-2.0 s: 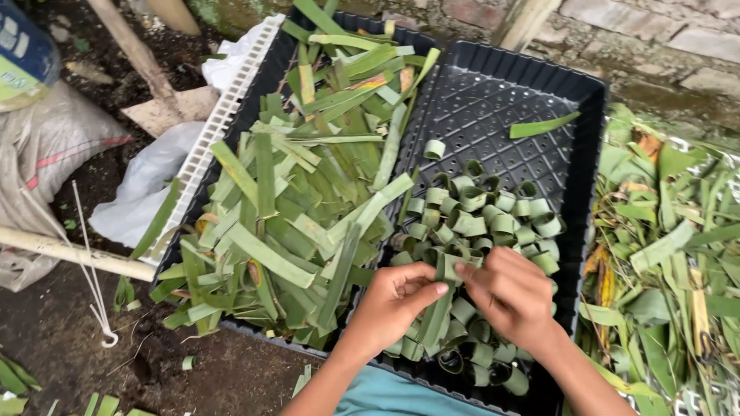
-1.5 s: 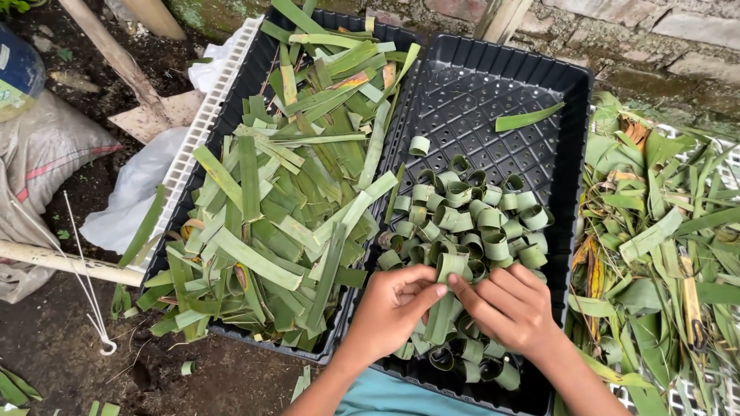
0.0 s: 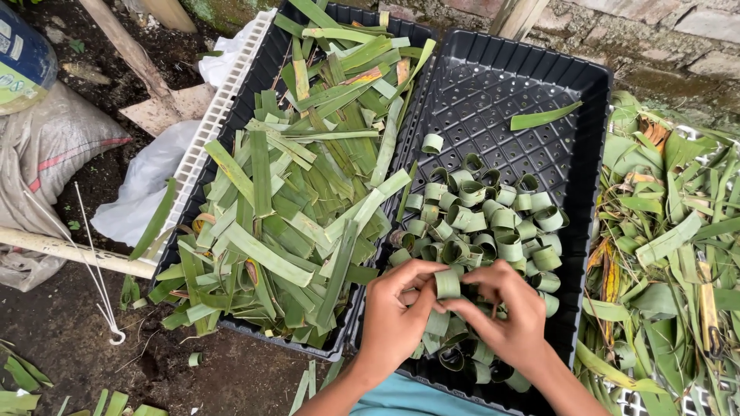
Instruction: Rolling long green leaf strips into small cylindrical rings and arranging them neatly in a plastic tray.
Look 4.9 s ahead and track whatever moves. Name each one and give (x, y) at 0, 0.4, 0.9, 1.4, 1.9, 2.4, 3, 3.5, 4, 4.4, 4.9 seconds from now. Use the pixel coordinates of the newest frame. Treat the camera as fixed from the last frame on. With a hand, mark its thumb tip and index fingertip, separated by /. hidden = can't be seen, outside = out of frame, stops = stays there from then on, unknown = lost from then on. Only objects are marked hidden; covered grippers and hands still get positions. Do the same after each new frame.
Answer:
green leaf strip: (447, 284) (451, 281) (467, 276) (451, 270) (439, 262) (441, 263) (444, 288) (437, 295) (434, 302) (431, 290) (429, 298)
left hand: (436, 285)/(450, 272) (442, 284)/(451, 274) (462, 293)/(461, 284) (445, 280)/(447, 273) (438, 277)/(438, 269) (439, 275)/(440, 269) (438, 292)/(444, 287) (428, 295)/(433, 292) (428, 304)/(428, 303) (423, 291)/(427, 290) (423, 301)/(430, 293)
right hand: (448, 304)/(467, 280) (451, 292)/(458, 301) (467, 289)/(474, 302) (470, 285)/(466, 269) (456, 287)/(448, 286) (460, 284)/(460, 305) (457, 301)/(461, 318) (448, 304)/(449, 324) (442, 312)/(449, 330) (443, 304)/(441, 315) (442, 311)/(439, 324)

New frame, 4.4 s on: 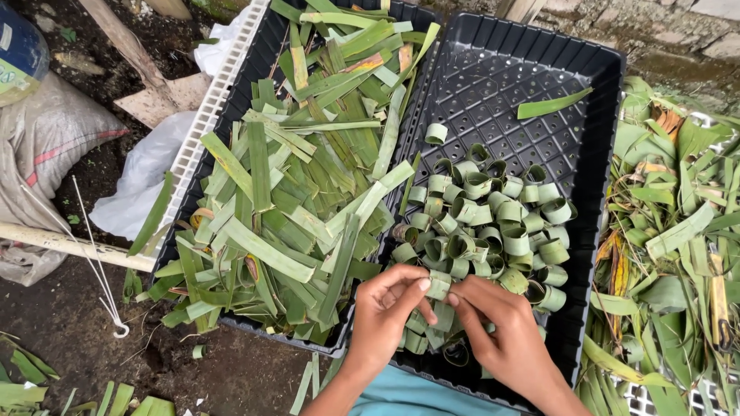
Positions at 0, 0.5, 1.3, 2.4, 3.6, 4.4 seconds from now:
left hand: (430, 287)/(434, 285) (430, 295)/(437, 288) (417, 292)/(427, 281) (426, 305)/(427, 302) (437, 308)/(434, 306) (437, 305)/(435, 306)
right hand: (451, 300)/(448, 311) (450, 307)/(446, 320) (441, 303)/(439, 317) (438, 309)/(435, 315) (454, 307)/(452, 319) (464, 307)/(452, 335)

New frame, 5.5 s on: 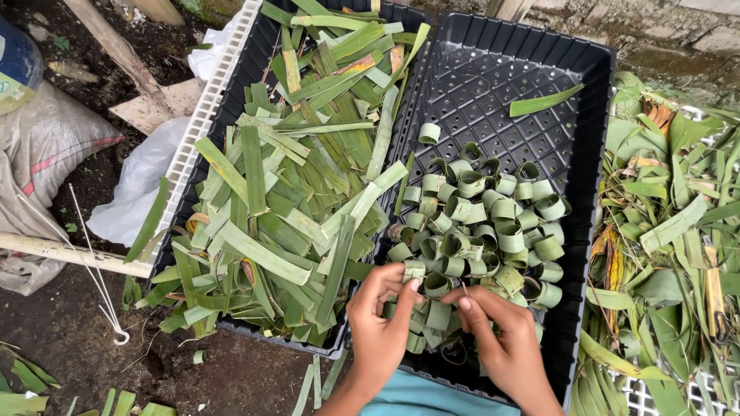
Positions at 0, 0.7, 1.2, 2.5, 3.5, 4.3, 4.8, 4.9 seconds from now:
green leaf strip: hidden hidden hidden (288, 242) (441, 299) (427, 283) (419, 283) (421, 280)
left hand: (415, 284)/(410, 273) (357, 285)/(373, 273) (261, 264)/(265, 247) (301, 271)/(318, 268) (439, 305)/(447, 295) (411, 284)/(427, 266) (408, 283)/(422, 263) (413, 286)/(423, 266)
right hand: (463, 301)/(444, 304) (417, 297)/(396, 290) (319, 254)/(309, 245) (329, 276)/(338, 284) (454, 292)/(445, 277) (436, 302)/(435, 283) (425, 315)/(437, 276) (430, 299)/(435, 281)

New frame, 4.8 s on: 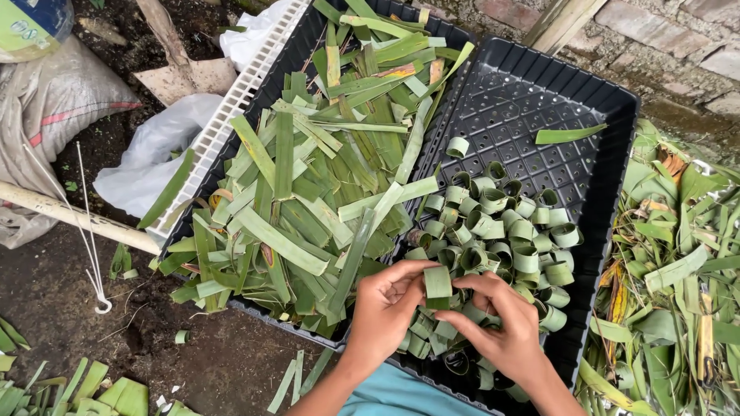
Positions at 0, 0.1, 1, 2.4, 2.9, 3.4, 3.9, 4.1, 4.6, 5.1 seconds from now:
green leaf strip: (437, 285) (440, 283) (451, 280) (440, 278) (438, 283) (437, 290) (432, 287) (433, 287) (440, 285) (440, 287)
left hand: (426, 284)/(442, 266) (431, 288)/(444, 269) (447, 294)/(451, 288) (442, 291)/(443, 289) (429, 285)/(441, 280) (430, 289)/(439, 290) (428, 300)/(437, 289) (432, 299)/(440, 289) (440, 301)/(443, 306) (438, 301)/(444, 295)
right hand: (439, 317)/(457, 281) (447, 303)/(453, 286) (457, 291)/(463, 297) (453, 297)/(455, 315) (456, 295)/(459, 316) (455, 305)/(454, 329) (446, 302)/(450, 321) (446, 301)/(451, 320) (447, 296)/(458, 320) (455, 299)/(455, 301)

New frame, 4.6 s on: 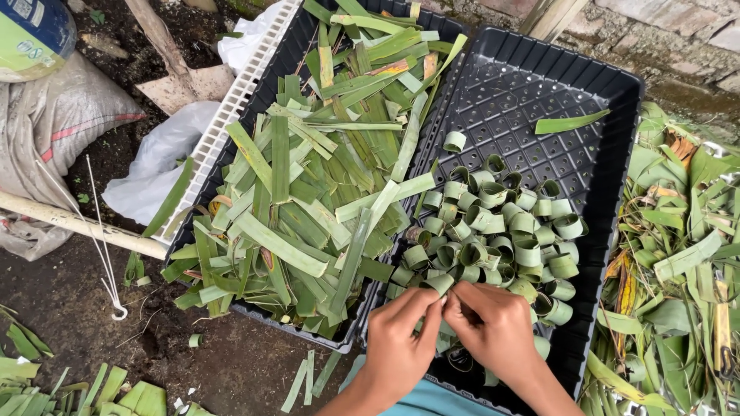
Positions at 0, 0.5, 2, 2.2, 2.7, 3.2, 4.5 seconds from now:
pale green leaf strip: (385, 198) (385, 198) (385, 198) (385, 198) (385, 198) (390, 199) (410, 232)
left hand: (439, 300)/(442, 304) (438, 299)/(443, 293) (426, 281)/(432, 277) (410, 278)/(414, 279) (337, 263)/(347, 254) (345, 251)/(350, 244) (375, 258)/(384, 247)
right hand: (447, 294)/(459, 317) (455, 297)/(455, 299) (462, 299)/(460, 293) (449, 294)/(443, 294) (391, 277)/(391, 259) (429, 192)/(417, 174) (433, 223)/(425, 221)

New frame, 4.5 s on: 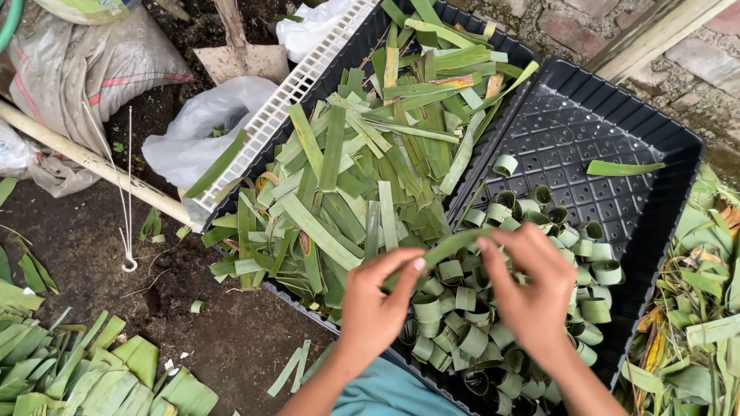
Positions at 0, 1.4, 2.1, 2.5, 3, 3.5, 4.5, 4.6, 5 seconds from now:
pale green leaf strip: (453, 245) (409, 136) stops
yellow-green leaf strip: (306, 140) (306, 140) (319, 134) (368, 158) (422, 235) (450, 299) (465, 300) (459, 313) (462, 301)
left hand: (420, 264)/(430, 254) (328, 193)/(320, 177) (321, 167)/(315, 168) (326, 187)/(335, 193) (404, 254)/(402, 221) (453, 299)/(457, 304) (460, 298)/(465, 293) (460, 298)/(466, 299) (452, 301)/(471, 283)
right hand: (485, 240)/(477, 237) (372, 215)/(365, 207) (367, 214)/(359, 207) (380, 194)/(375, 174) (432, 230)/(467, 243) (483, 270)/(487, 265) (476, 300)/(480, 277) (471, 306)/(479, 283) (455, 327)/(466, 309)

